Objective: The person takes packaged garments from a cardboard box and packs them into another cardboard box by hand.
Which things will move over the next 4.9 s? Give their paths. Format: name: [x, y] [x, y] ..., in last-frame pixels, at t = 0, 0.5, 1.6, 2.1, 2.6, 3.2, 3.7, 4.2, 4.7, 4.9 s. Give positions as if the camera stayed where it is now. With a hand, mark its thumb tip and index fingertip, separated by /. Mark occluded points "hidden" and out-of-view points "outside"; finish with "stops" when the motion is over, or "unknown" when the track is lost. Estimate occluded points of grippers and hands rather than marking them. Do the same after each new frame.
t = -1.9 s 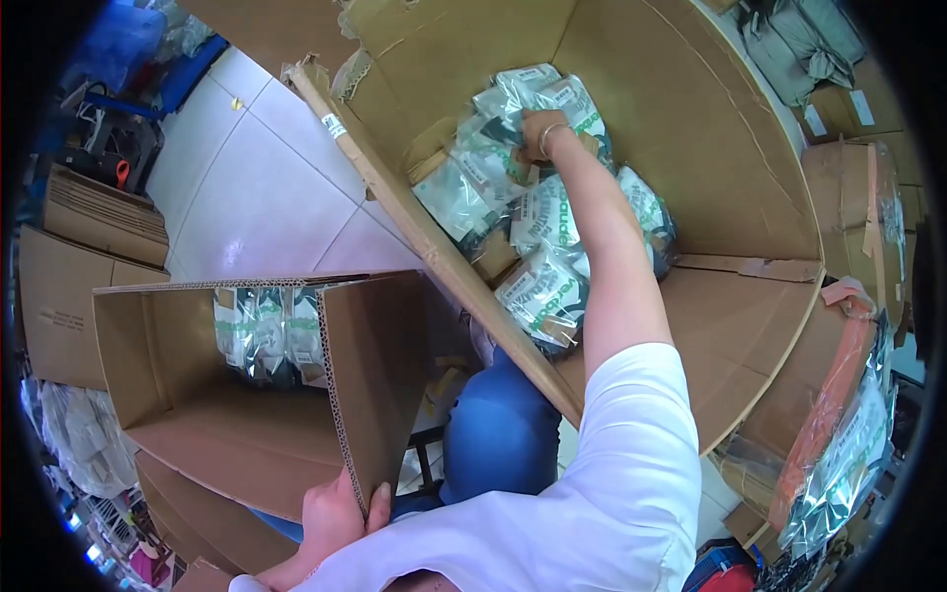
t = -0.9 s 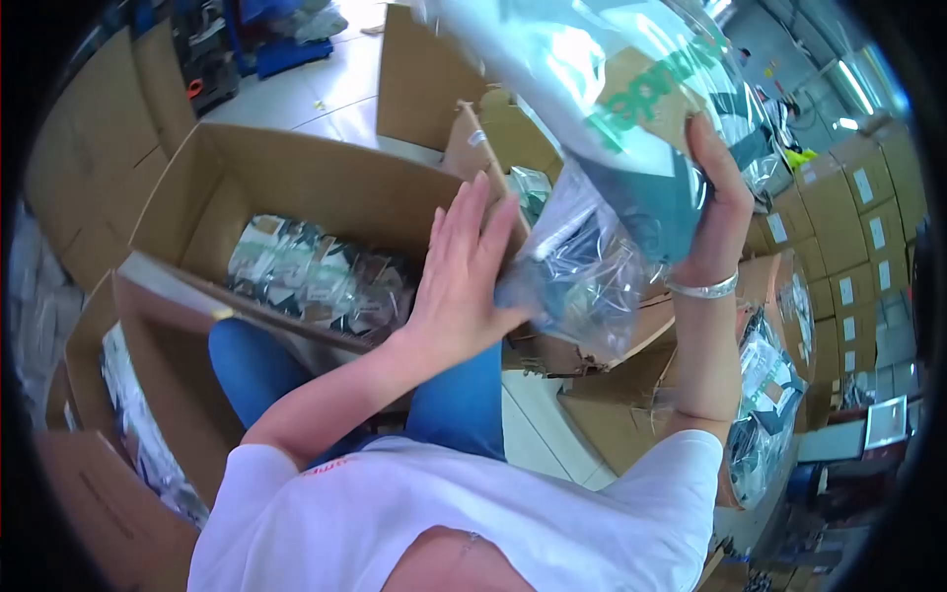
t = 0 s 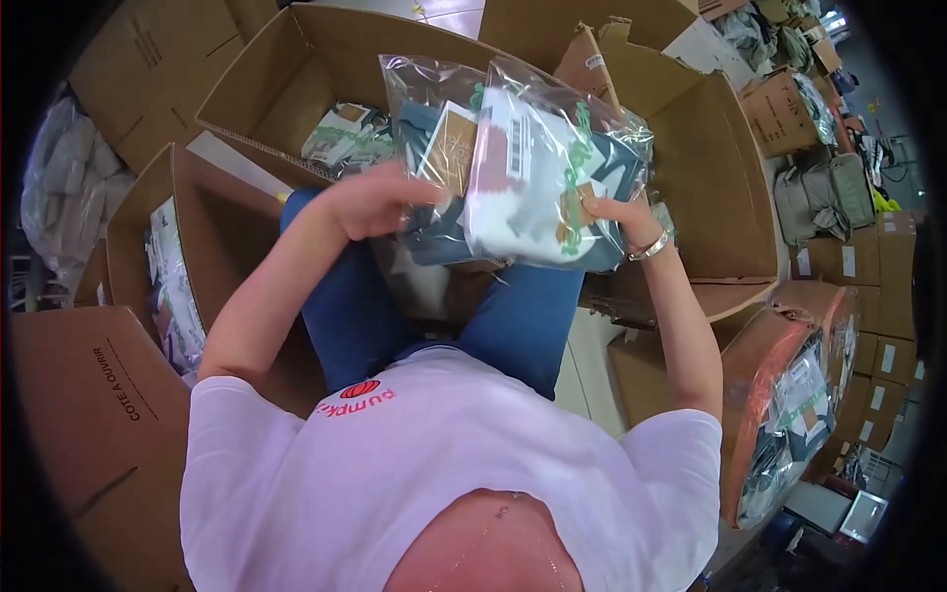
bagged green and white garments: [518, 175] [465, 57] [385, 162] [384, 161] [378, 170] [391, 166] [395, 164] [374, 158] stops
bagged green and white garments: [647, 246] [647, 246] [647, 246] [647, 246] [647, 246] [647, 246] [647, 246] [647, 246] [634, 251] [619, 268]
left hand: [432, 183]/[456, 168] [398, 19]/[400, 21] [369, 183]/[371, 159] [383, 172]/[379, 132] [357, 198]/[345, 204] [380, 199]/[401, 161] [402, 201]/[426, 174] [474, 208]/[478, 200] [461, 182]/[468, 177] [464, 192]/[471, 185]
right hand: [589, 204]/[582, 170] [550, 42]/[561, 39] [525, 84]/[528, 78] [517, 91]/[521, 84] [511, 94]/[516, 89] [510, 93]/[516, 87] [528, 79]/[529, 85] [679, 238]/[685, 233] [649, 260]/[651, 254] [634, 249]/[630, 243]

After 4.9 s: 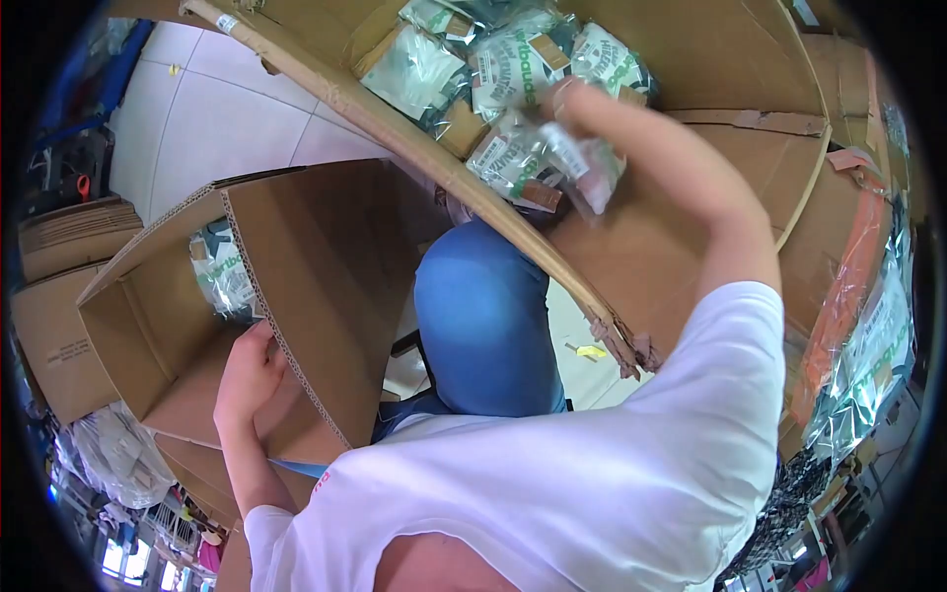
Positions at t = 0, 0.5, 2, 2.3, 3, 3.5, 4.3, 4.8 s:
bagged green and white garments: [577, 163] [513, 144] hidden [158, 460] [296, 256] [286, 260] hidden hidden
left hand: [287, 349]/[289, 323] [290, 356]/[294, 333] [177, 360]/[148, 305] [91, 484]/[69, 406] [284, 265]/[291, 261] [277, 270]/[246, 239] [333, 275]/[331, 232] [314, 323]/[318, 289]
right hand: [582, 129]/[573, 121] [542, 154]/[547, 132] unknown

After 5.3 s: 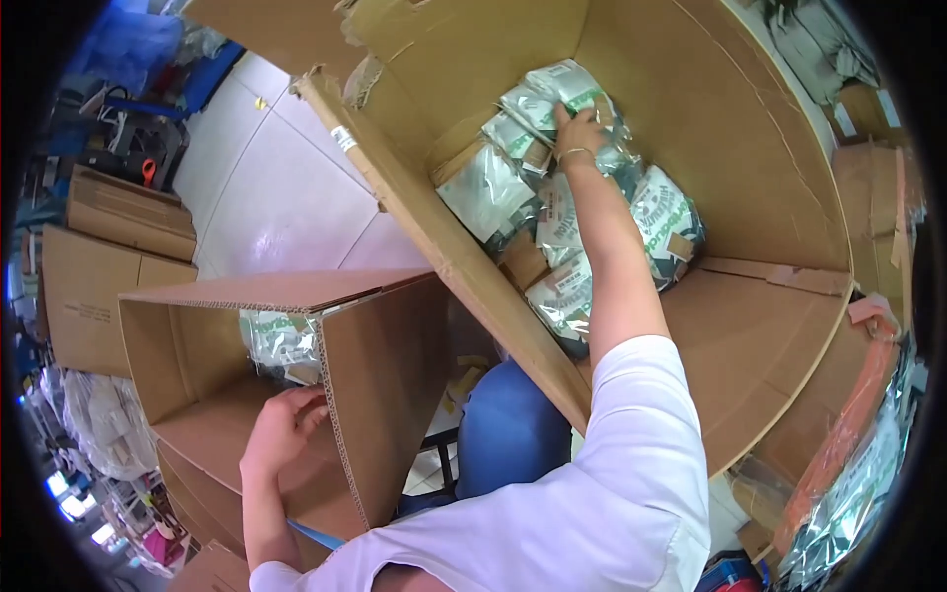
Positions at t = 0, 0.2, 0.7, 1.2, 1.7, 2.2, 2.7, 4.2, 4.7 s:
bagged green and white garments: [562, 98] [560, 101] outside outside outside outside [194, 430] [376, 336] hidden
left hand: [323, 416]/[323, 393] [305, 404]/[303, 381] [273, 563]/[239, 458] [305, 570]/[279, 527] [283, 561]/[295, 538] [271, 565]/[285, 530] [172, 427]/[177, 399] [408, 379]/[418, 334] [394, 361]/[390, 313]
right hand: [563, 130]/[559, 110] [579, 129]/[578, 111] [637, 455]/[626, 439] outside outside [265, 541]/[259, 543] [344, 350]/[352, 335] [300, 362]/[295, 353] [306, 403]/[298, 394]

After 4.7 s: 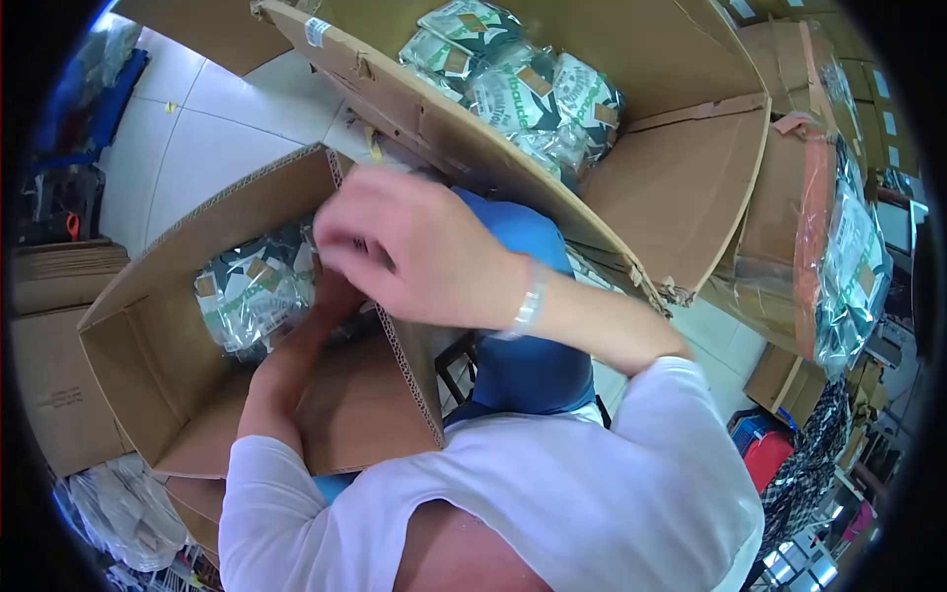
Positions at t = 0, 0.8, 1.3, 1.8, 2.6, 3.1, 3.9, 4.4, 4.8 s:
bagged green and white garments: [511, 96] [493, 107] [508, 105] [522, 159] hidden [646, 467] [433, 401] [198, 402] [346, 273]
left hand: [379, 275]/[360, 232] [377, 282]/[369, 252] [380, 276]/[375, 247] [384, 278]/[380, 254] [239, 428]/[186, 209] [482, 510]/[535, 438] [342, 453]/[395, 385] [147, 430]/[133, 382] [312, 281]/[313, 273]
right hand: [347, 219]/[338, 208] [505, 108]/[523, 112] [508, 93]/[517, 105] [529, 167]/[532, 155] unknown

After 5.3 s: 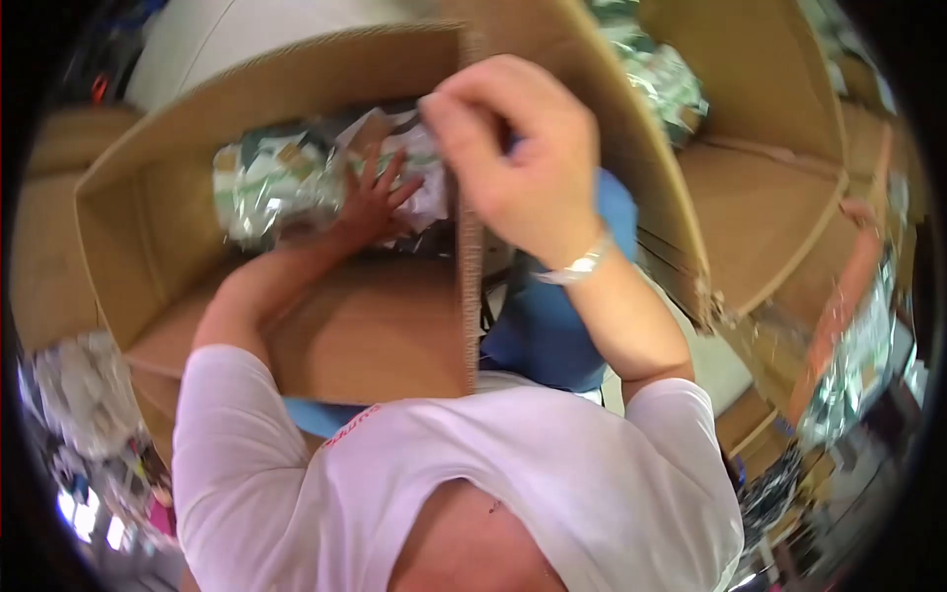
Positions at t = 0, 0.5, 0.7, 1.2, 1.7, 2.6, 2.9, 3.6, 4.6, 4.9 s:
bagged green and white garments: [397, 166] hidden hidden hidden hidden hidden hidden hidden [408, 185] [408, 185]
bagged green and white garments: hidden [689, 105] [676, 86] [672, 87] [805, 79] [332, 447] [407, 530] [392, 388] [317, 199] [305, 204]
bagged green and white garment: hidden hidden hidden hidden [838, 107] [663, 428] [663, 428] [667, 220] [642, 182] [642, 189]
left hand: [413, 229]/[422, 177] [419, 206]/[430, 167] [424, 220]/[427, 186] [423, 207]/[418, 187] [442, 171]/[433, 140] [356, 433]/[325, 381] [398, 421]/[400, 362] [283, 363]/[289, 320] [280, 204]/[273, 198] [332, 208]/[296, 153]
right hand: [447, 115]/[454, 118] [713, 69]/[716, 65] [640, 106]/[642, 75] [651, 94]/[656, 90] [806, 167]/[819, 155] [570, 449]/[592, 453] [506, 522]/[561, 500] [700, 273]/[674, 248] [680, 236]/[662, 210] [675, 235]/[661, 215]

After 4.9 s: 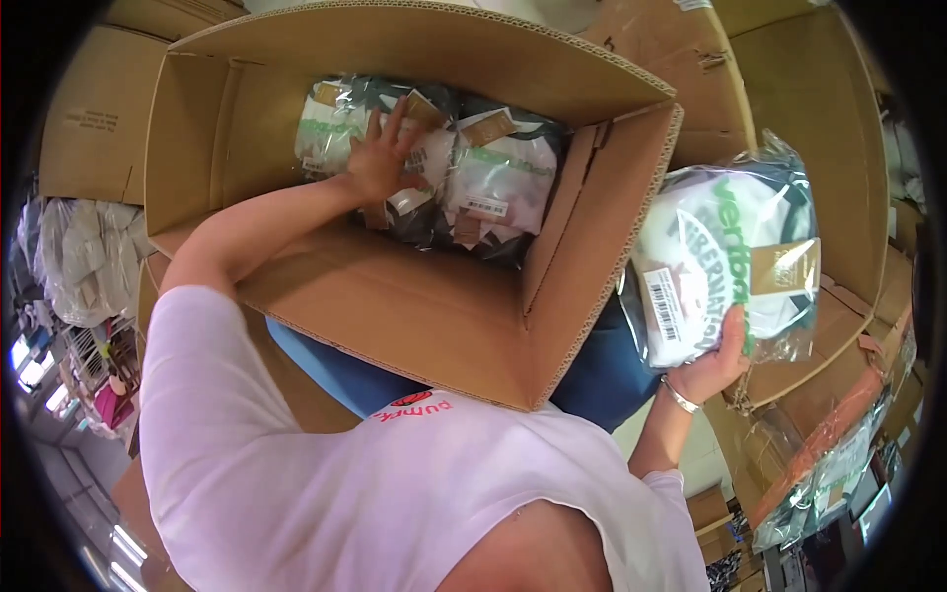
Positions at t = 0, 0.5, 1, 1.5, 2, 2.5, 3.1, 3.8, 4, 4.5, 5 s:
bagged green and white garment: [725, 263] [774, 329] [713, 192] [634, 179] [712, 228] [689, 269] [233, 212] [325, 138] [330, 136] [342, 134] [320, 135]
bagged green and white garment: hidden hidden [789, 269] [702, 199] [806, 135] [649, 333] [290, 234] [328, 158] [333, 158] [354, 151] [324, 155]
left hand: [422, 176]/[410, 110] [481, 125]/[465, 111] [682, 240]/[654, 156] [604, 219]/[570, 172] [667, 233]/[645, 178] [610, 298]/[644, 255] [175, 235]/[177, 154] [299, 140]/[301, 129] [309, 135]/[287, 112] [357, 131]/[313, 110] [309, 133]/[297, 117]
right hand: [735, 312]/[726, 292] [752, 356]/[773, 326] [870, 183]/[854, 172] [683, 186]/[686, 196] [826, 176]/[829, 152] [724, 364]/[730, 295] [714, 262]/[831, 229] [592, 101]/[593, 91] [584, 95]/[584, 84] [561, 87]/[565, 82] [569, 89]/[571, 81]

